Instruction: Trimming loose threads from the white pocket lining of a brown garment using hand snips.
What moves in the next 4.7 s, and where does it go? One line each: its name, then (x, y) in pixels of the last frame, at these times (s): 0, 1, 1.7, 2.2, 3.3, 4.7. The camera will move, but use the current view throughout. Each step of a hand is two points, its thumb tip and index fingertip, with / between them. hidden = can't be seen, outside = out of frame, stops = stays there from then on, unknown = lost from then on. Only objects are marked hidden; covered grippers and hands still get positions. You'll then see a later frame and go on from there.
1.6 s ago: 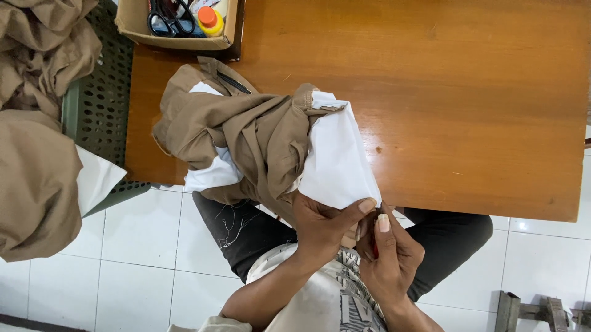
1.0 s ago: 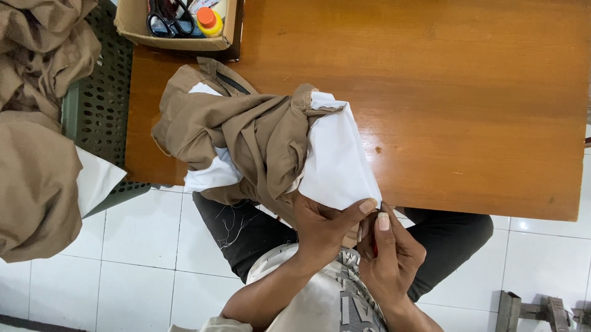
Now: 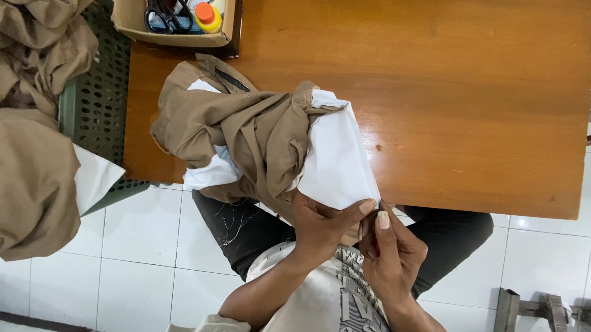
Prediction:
left hand: (370, 200)/(349, 177) (367, 203)/(347, 179) (366, 204)/(344, 173) (366, 207)/(345, 178) (363, 207)/(336, 171) (365, 206)/(339, 173)

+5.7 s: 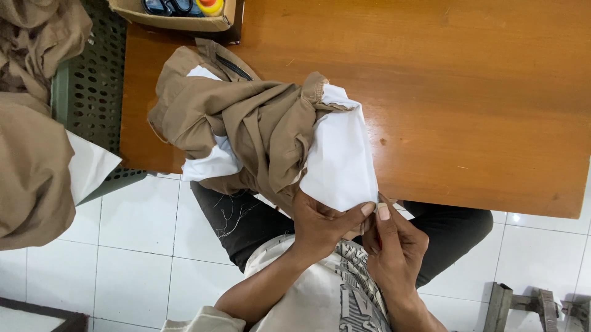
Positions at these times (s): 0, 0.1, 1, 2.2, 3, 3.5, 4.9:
left hand: (368, 205)/(337, 164) (367, 205)/(338, 164) (370, 205)/(345, 171) (369, 206)/(348, 181) stops
right hand: (384, 208)/(368, 234) (384, 209)/(361, 220) (384, 207)/(370, 235) (385, 207)/(370, 235) (383, 205)/(363, 219) (384, 206)/(364, 220) (382, 201)/(370, 228)

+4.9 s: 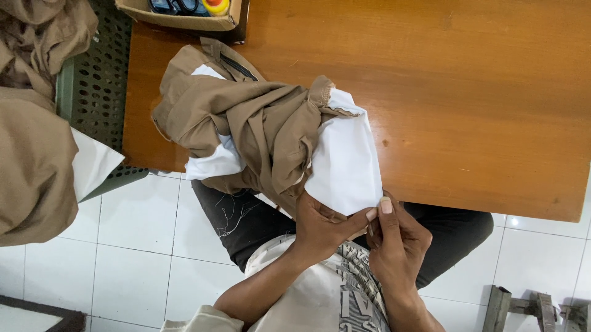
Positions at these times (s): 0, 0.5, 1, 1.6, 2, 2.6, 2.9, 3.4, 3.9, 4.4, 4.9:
brown trousers with white pocket lining: (270, 140) (270, 141) (270, 141) (270, 141) (270, 141) (270, 142) (269, 142) (269, 142) (271, 142) (266, 144) (258, 145)
red-handled thread snips: (379, 222) (381, 217) (379, 218) (379, 218) (381, 214) (378, 218) (378, 218) (391, 201) (402, 209) (406, 225) (410, 211)
left hand: (373, 210)/(353, 181) (372, 211)/(352, 183) (372, 211)/(354, 180) (371, 212)/(352, 178) (372, 213)/(356, 181) (372, 213)/(355, 185) (371, 213)/(352, 180) (372, 221)/(360, 205) (337, 224)/(323, 225) (358, 176)/(370, 156) (355, 177)/(323, 173)
right hand: (385, 202)/(373, 228) (388, 201)/(367, 197) (385, 200)/(372, 186) (384, 200)/(365, 205) (386, 200)/(375, 228) (384, 199)/(369, 218) (384, 198)/(366, 195) (374, 186)/(378, 180) (388, 186)/(394, 190) (383, 204)/(390, 208) (385, 210)/(405, 235)

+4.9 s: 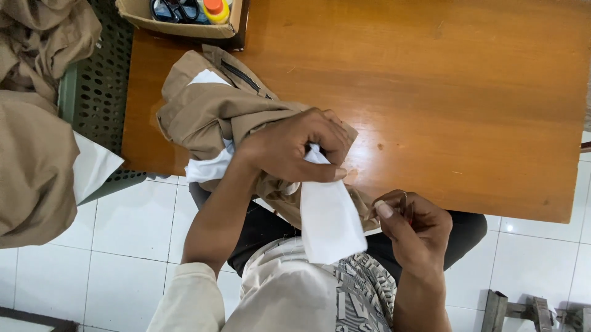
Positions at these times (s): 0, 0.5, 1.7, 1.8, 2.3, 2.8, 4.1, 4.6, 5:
red-handled thread snips: (405, 208) (390, 218) (443, 211) (448, 209) (424, 220) (422, 219) (396, 189) (364, 176) (362, 176)
left hand: (352, 173)/(321, 170) (355, 177)/(323, 169) (338, 154)/(351, 139) (341, 153)/(353, 137) (366, 200)/(370, 184) (336, 171)/(346, 133) (349, 164)/(351, 160) (347, 173)/(351, 170) (349, 176)/(351, 173)
right hand: (382, 208)/(401, 232) (362, 219)/(365, 218) (414, 200)/(424, 225) (417, 196)/(421, 211) (390, 211)/(392, 212) (379, 216)/(394, 202) (394, 194)/(405, 164) (367, 180)/(365, 165) (363, 178)/(362, 165)

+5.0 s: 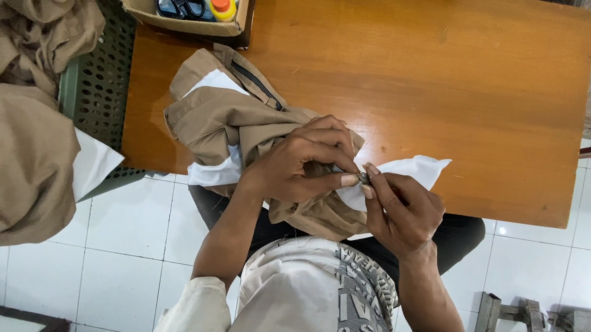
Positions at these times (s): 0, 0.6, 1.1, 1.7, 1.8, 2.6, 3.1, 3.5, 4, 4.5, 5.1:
red-handled thread snips: (368, 180) (374, 177) (391, 188) (405, 204) (415, 214) (392, 221) (380, 217) (379, 218) (379, 218) (384, 217) (389, 206)
left hand: (357, 180)/(359, 177) (357, 175)/(358, 175) (357, 175)/(360, 168) (352, 194)/(352, 190) (349, 202)/(350, 197) (356, 214)/(363, 211) (355, 210)/(360, 209) (354, 211)/(358, 210) (355, 210)/(359, 211) (354, 211)/(363, 209) (355, 207)/(364, 197)
right hand: (369, 182)/(368, 169) (379, 179)/(375, 166) (362, 179)/(367, 163) (374, 196)/(375, 182) (376, 204)/(377, 189) (398, 225)/(390, 202) (389, 225)/(384, 204) (387, 224)/(383, 206) (388, 225)/(384, 206) (391, 219)/(387, 208) (394, 211)/(395, 194)

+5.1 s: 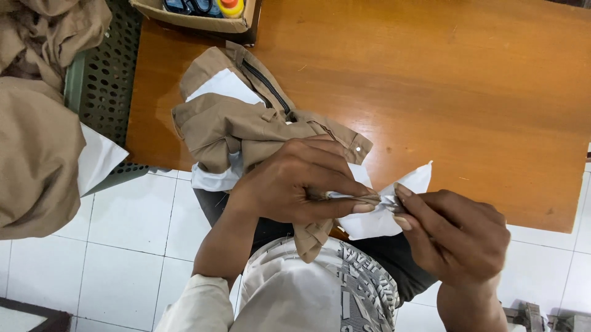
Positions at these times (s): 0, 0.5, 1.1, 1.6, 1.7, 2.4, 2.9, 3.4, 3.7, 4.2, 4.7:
red-handled thread snips: (398, 207) (385, 209) (384, 210) (388, 215) (387, 217) (387, 216) (387, 214) (391, 215) (459, 184) (466, 178) (472, 190)
left hand: (364, 207)/(374, 197) (363, 218)/(374, 205) (360, 220)/(372, 207) (362, 222)/(373, 212) (363, 224)/(373, 212) (362, 224)/(372, 214) (362, 224)/(373, 215) (363, 222)/(377, 213) (356, 210)/(369, 194) (330, 148)/(324, 130) (314, 127)/(323, 112)
right hand: (403, 211)/(404, 194) (389, 211)/(394, 203) (388, 212)/(393, 205) (395, 226)/(397, 203) (395, 226)/(396, 204) (394, 226)/(395, 206) (395, 225)/(396, 205) (400, 222)/(401, 205) (442, 180)/(447, 143) (436, 168)/(473, 201) (438, 163)/(469, 208)

